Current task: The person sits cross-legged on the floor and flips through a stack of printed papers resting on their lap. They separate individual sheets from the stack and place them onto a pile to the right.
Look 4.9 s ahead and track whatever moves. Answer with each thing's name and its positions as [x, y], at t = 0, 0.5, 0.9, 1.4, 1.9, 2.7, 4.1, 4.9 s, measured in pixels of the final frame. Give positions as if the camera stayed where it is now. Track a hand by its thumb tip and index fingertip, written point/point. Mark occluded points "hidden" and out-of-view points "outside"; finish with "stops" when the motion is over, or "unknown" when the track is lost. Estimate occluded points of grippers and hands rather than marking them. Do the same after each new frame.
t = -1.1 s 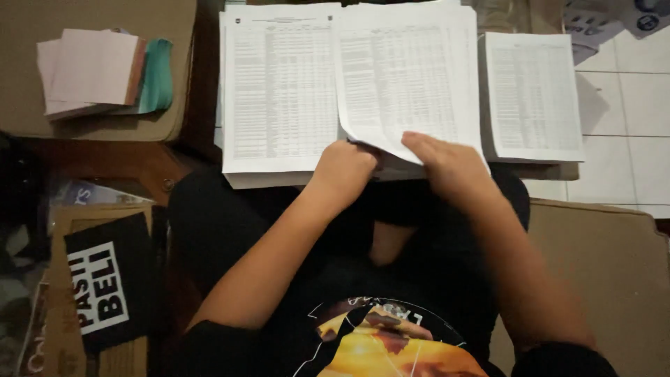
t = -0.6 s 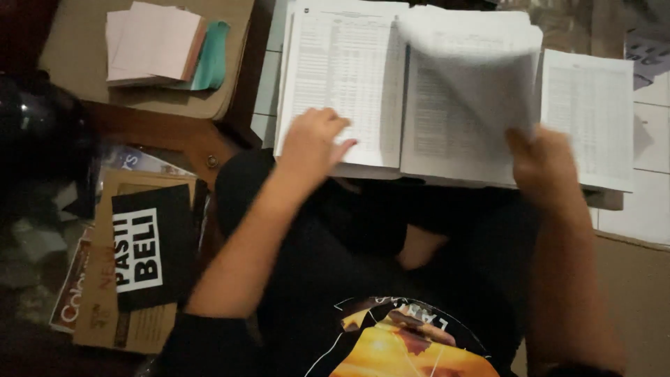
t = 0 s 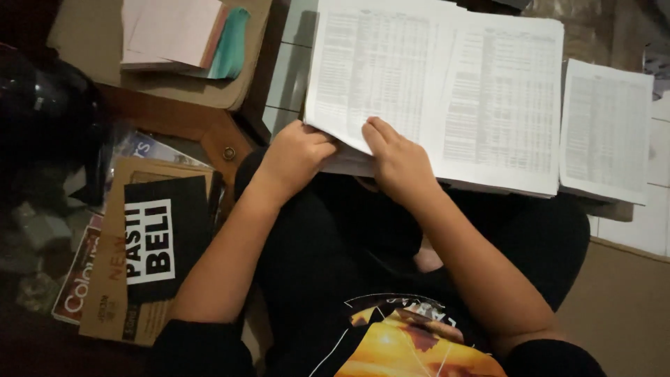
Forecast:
bunch of white printed sheets: [375, 73] [512, 63] [523, 81] [508, 89] [510, 93] [503, 97] [379, 73] [508, 83]
left hand: [331, 150]/[330, 155] [446, 155]/[445, 150] [449, 174]/[444, 168] [446, 187]/[450, 168] [444, 189]/[450, 171] [453, 189]/[442, 168] [328, 151]/[321, 157] [399, 71]/[398, 56]
right hand: [372, 151]/[364, 131] [544, 79]/[539, 81] [529, 147]/[509, 129] [513, 165]/[494, 150] [508, 162]/[496, 148] [507, 171]/[491, 151] [392, 140]/[375, 121] [588, 112]/[599, 88]

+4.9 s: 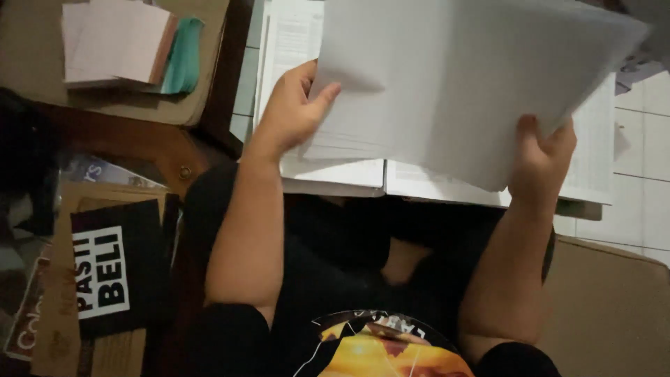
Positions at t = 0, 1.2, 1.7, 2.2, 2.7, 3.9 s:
bunch of white printed sheets: [450, 89] [464, 108] stops
left hand: [334, 82]/[336, 64] [348, 80]/[331, 65] [345, 79]/[331, 45] [335, 81]/[293, 33] [325, 84]/[301, 44] [326, 82]/[312, 46]
right hand: [534, 115]/[545, 89] [591, 137]/[600, 127] [603, 141]/[629, 123] [597, 131]/[608, 137] [590, 141]/[639, 125] [582, 142]/[664, 115]

